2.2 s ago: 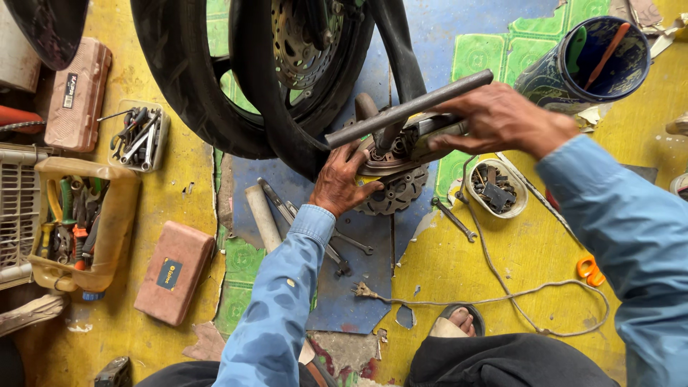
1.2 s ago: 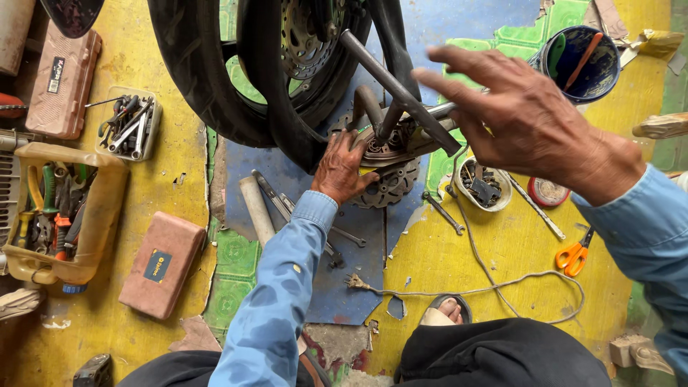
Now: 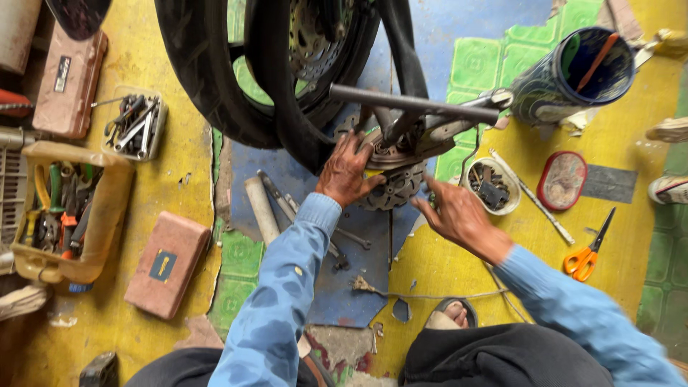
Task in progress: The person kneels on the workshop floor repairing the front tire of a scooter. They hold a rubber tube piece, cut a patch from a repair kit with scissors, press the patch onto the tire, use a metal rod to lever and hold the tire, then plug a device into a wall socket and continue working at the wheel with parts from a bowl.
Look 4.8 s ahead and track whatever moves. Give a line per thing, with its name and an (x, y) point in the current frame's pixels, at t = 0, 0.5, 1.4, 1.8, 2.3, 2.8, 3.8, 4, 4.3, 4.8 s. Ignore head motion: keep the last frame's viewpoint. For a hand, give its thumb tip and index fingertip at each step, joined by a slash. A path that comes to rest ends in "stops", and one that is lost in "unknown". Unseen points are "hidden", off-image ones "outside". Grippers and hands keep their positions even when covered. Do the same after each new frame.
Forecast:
metal T-handle screw of the tube press: (414, 105) (414, 105) (414, 105) (412, 107) (419, 110) (417, 106) (406, 114) (411, 116) (392, 112) (369, 112)
left hand: (382, 180)/(372, 140) (383, 181)/(370, 145) (383, 180)/(374, 143) (385, 161)/(372, 147) stops
right hand: (415, 196)/(423, 173) (412, 161)/(407, 157) (503, 123)/(502, 125) (393, 156)/(395, 155) (480, 174)/(471, 161) (463, 144)/(442, 147) (444, 135)/(400, 131) (453, 92)/(410, 83) (434, 133)/(383, 124) (430, 127)/(385, 116)

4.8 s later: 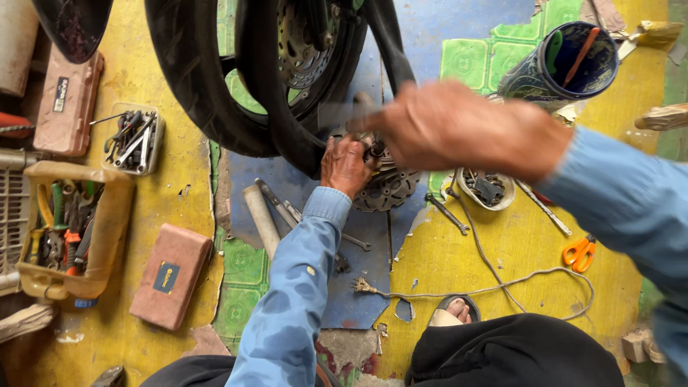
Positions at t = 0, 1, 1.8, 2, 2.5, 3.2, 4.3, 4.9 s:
metal T-handle screw of the tube press: (360, 116) (392, 127) (391, 114) (388, 108) (403, 128) (367, 131) (404, 130) (389, 98)
right hand: (417, 128)/(374, 119) (401, 157)/(400, 152) (412, 127)/(458, 136) (401, 123)/(445, 129) (420, 133)/(387, 119) (397, 124)/(405, 112) (420, 122)/(386, 108) (384, 119)/(424, 118)

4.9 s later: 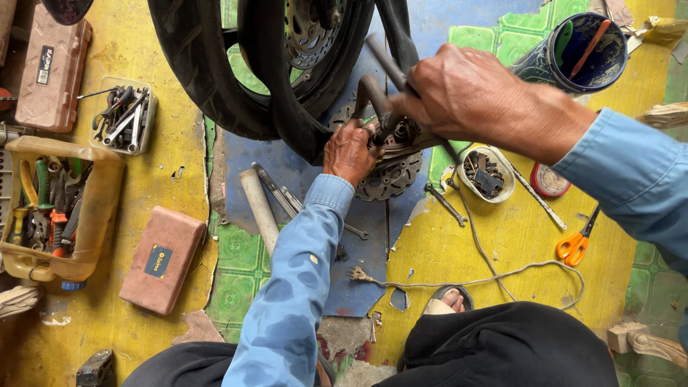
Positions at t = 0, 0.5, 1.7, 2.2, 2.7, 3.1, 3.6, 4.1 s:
metal T-handle screw of the tube press: (398, 82) (377, 87) (419, 108) (383, 92) (421, 109) (420, 111) (389, 104) (373, 104)
left hand: (382, 151)/(373, 135) (380, 150)/(370, 135) (382, 148)/(371, 133) (379, 150)/(372, 133) (380, 151)/(371, 135) (381, 150)/(371, 133) (381, 149)/(372, 134) (313, 98)/(324, 100)
right hand: (395, 103)/(436, 103) (396, 107)/(435, 99) (434, 112)/(400, 85) (386, 110)/(438, 112) (431, 111)/(388, 94) (432, 104)/(394, 92) (401, 115)/(436, 94) (393, 119)/(432, 106)

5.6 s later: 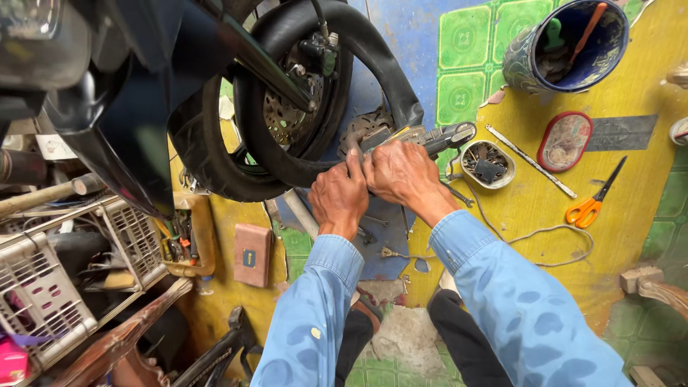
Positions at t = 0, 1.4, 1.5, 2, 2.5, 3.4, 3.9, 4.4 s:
metal T-handle screw of the tube press: (365, 163) (368, 162) (368, 162) (368, 178) (372, 195) (363, 197) (368, 197) (377, 179)
left hand: (354, 150)/(353, 171) (358, 152)/(358, 176) (358, 153)/(357, 178) (350, 162)/(345, 187) (325, 152)/(344, 176) (321, 177)/(319, 187) (311, 195)/(329, 212) (386, 139)/(380, 173)
right hand: (366, 159)/(384, 170) (369, 167)/(381, 177) (369, 167)/(382, 177) (369, 173)/(383, 182) (378, 184)/(385, 202) (373, 193)/(394, 187) (364, 210)/(392, 207) (354, 187)/(354, 206)

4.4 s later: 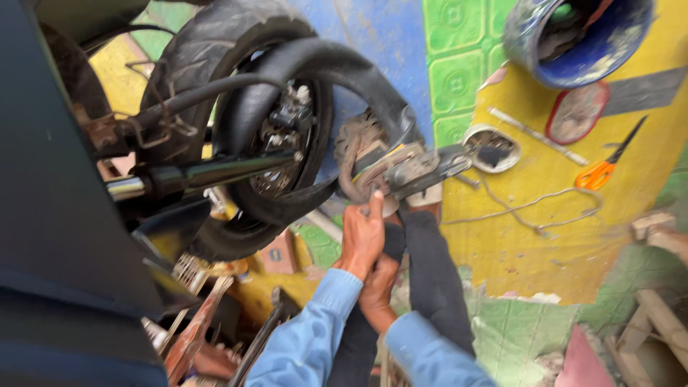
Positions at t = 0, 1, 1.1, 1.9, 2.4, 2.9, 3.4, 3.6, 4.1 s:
beige power cord with plug: (505, 212) (505, 212) (505, 212) (505, 212) (505, 212) (505, 212) (512, 215) (518, 226) (667, 352)
left hand: (378, 192)/(378, 220) (371, 255)/(376, 269) (371, 255)/(376, 270) (379, 256)/(358, 249) (403, 215)/(384, 221) (408, 205)/(385, 217) (405, 206)/(383, 215) (407, 208)/(382, 218) (487, 353)/(461, 329)
right hand: (355, 246)/(359, 257) (382, 260)/(386, 254) (387, 263)/(390, 256) (374, 260)/(384, 258) (392, 274)/(401, 249) (476, 243)/(479, 232) (414, 248)/(412, 238) (434, 281)/(432, 271) outside

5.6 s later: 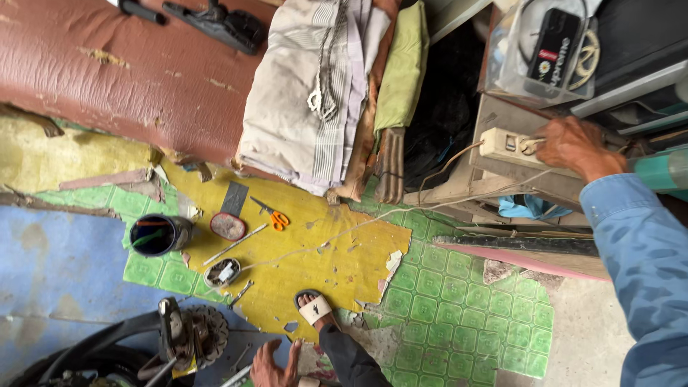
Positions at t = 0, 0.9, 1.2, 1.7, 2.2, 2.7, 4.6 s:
beige power cord with plug: (376, 218) (354, 227) stops
left hand: (300, 338)/(278, 338) (340, 283)/(314, 262) (270, 313)/(253, 307) outside outside outside outside
right hand: (540, 152)/(531, 137) (524, 152)/(525, 142) (391, 200)/(389, 188) (233, 333)/(234, 323) (249, 342)/(252, 332) (231, 328)/(224, 326) (146, 341)/(150, 328)

